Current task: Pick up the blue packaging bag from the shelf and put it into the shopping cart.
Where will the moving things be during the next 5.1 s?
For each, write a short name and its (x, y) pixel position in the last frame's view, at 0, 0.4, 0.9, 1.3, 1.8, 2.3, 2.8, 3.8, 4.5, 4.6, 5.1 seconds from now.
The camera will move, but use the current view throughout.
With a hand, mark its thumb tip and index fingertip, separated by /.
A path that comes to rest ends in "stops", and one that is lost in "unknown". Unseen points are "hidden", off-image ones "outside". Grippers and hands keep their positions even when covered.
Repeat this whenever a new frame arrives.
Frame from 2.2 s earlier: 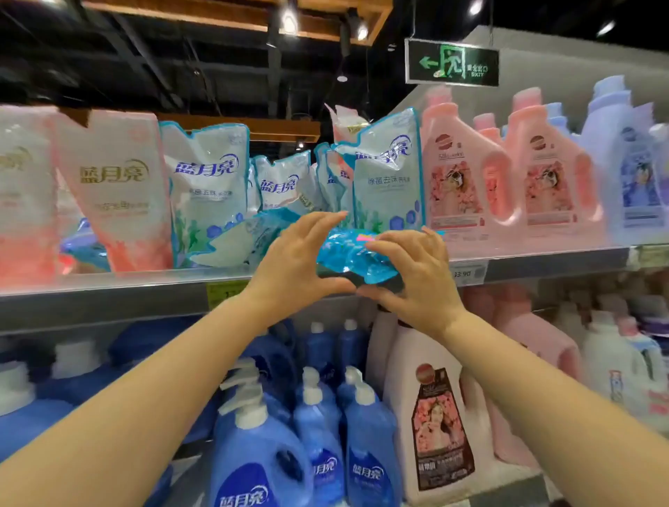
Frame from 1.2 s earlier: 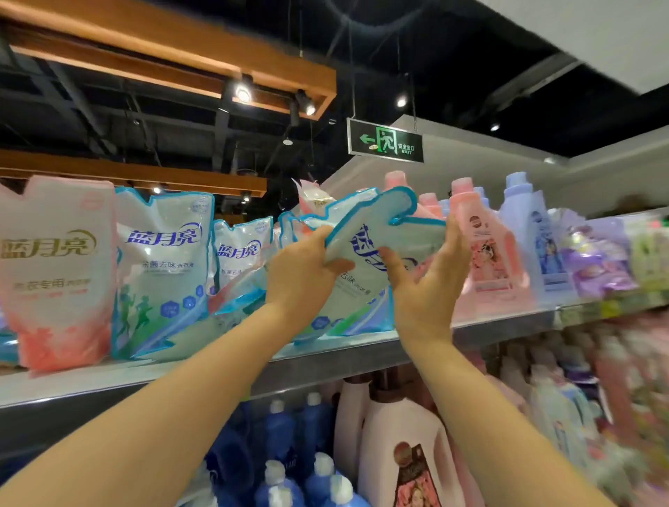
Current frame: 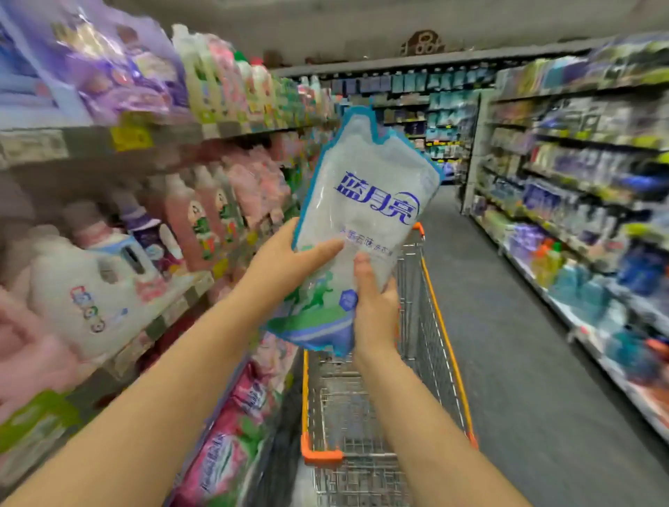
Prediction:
blue and white detergent pouch: (353, 232) (401, 333) (392, 491) outside outside outside stops
left hand: (342, 245)/(330, 228) (384, 320)/(378, 311) (383, 411)/(382, 415) (379, 469)/(375, 473) (376, 466)/(374, 465) (392, 447)/(397, 446) (296, 414)/(308, 421) unknown
right hand: (346, 249)/(350, 261) (389, 315)/(401, 329) (382, 422)/(391, 428) (402, 476)/(404, 471) (411, 470)/(410, 462) (405, 474)/(405, 469) (296, 417)/(294, 415) unknown

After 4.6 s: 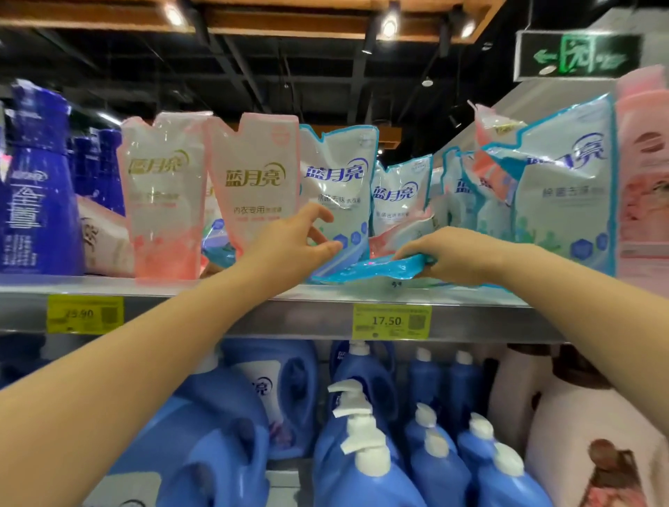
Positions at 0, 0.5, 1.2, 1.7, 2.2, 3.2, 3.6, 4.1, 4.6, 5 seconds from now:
blue and white detergent pouch: (374, 269) (424, 186) (510, 120) hidden hidden hidden hidden hidden hidden hidden
left hand: (343, 238)/(336, 218) (365, 206)/(326, 159) (513, 195)/(449, 147) unknown
right hand: (408, 273)/(388, 260) (441, 147)/(440, 151) (575, 28)/(566, 30) unknown

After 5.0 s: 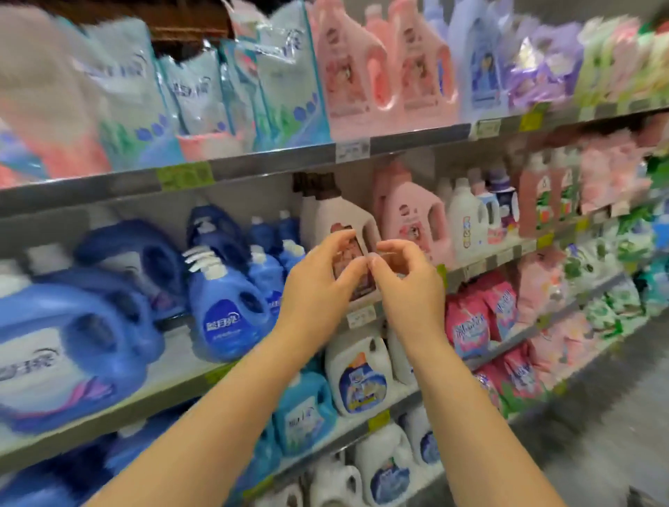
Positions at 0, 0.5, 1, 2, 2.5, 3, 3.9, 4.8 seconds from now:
blue and white detergent pouch: (284, 78) (284, 78) (285, 79) outside (352, 48) outside outside outside
left hand: (365, 255)/(360, 228) (272, 145)/(253, 104) (284, 96)/(242, 67) (289, 2)/outside (350, 88)/outside outside outside outside
right hand: (370, 255)/(373, 248) (293, 136)/(303, 126) (280, 104)/(312, 76) (276, 22)/outside (315, 125)/(415, 19) outside outside outside

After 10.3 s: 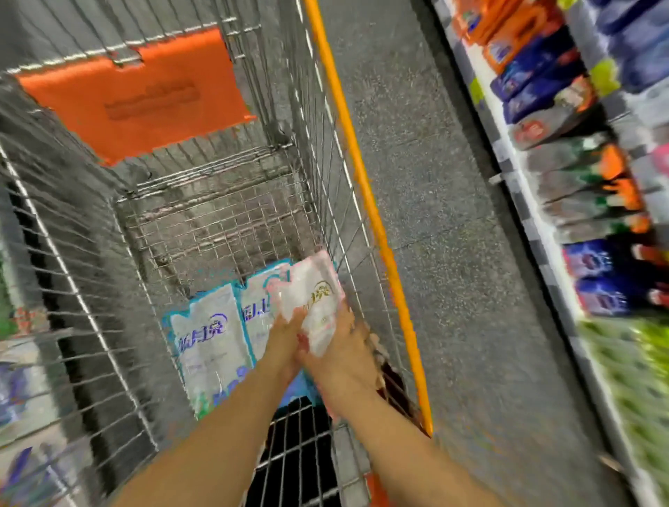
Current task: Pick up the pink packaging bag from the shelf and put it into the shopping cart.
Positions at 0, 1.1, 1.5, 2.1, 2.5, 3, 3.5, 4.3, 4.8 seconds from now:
pink and white detergent pouch: (317, 314) (318, 316) (319, 289) stops
left hand: (304, 312)/(302, 305) (327, 362)/(284, 333) outside unknown
right hand: (300, 343)/(344, 295) (331, 378)/(345, 326) outside unknown

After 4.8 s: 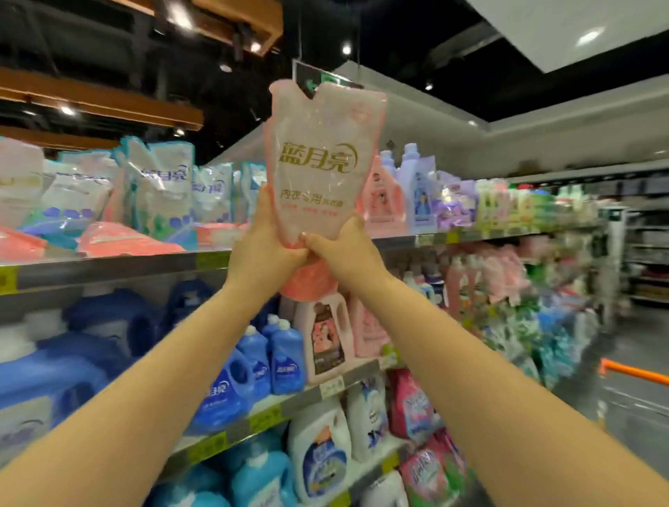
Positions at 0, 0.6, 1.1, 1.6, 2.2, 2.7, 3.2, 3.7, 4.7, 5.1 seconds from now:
pink and white detergent pouch: (319, 190) outside outside outside outside hidden hidden hidden hidden hidden
pink and white detergent pouch: (125, 243) (125, 243) (125, 243) (125, 243) (125, 243) (125, 243) (125, 243) (125, 243) (157, 165) (217, 220)
left hand: (326, 243)/(283, 181) outside outside outside outside (516, 373)/(533, 387) (162, 300)/(164, 296) (102, 273)/(76, 239) (116, 119)/(126, 139) (190, 152)/(187, 149)
right hand: (301, 231)/(333, 219) outside outside outside outside (528, 376)/(525, 376) (208, 312)/(206, 304) (178, 256)/(195, 234) (117, 184)/(168, 167) (180, 233)/(239, 213)

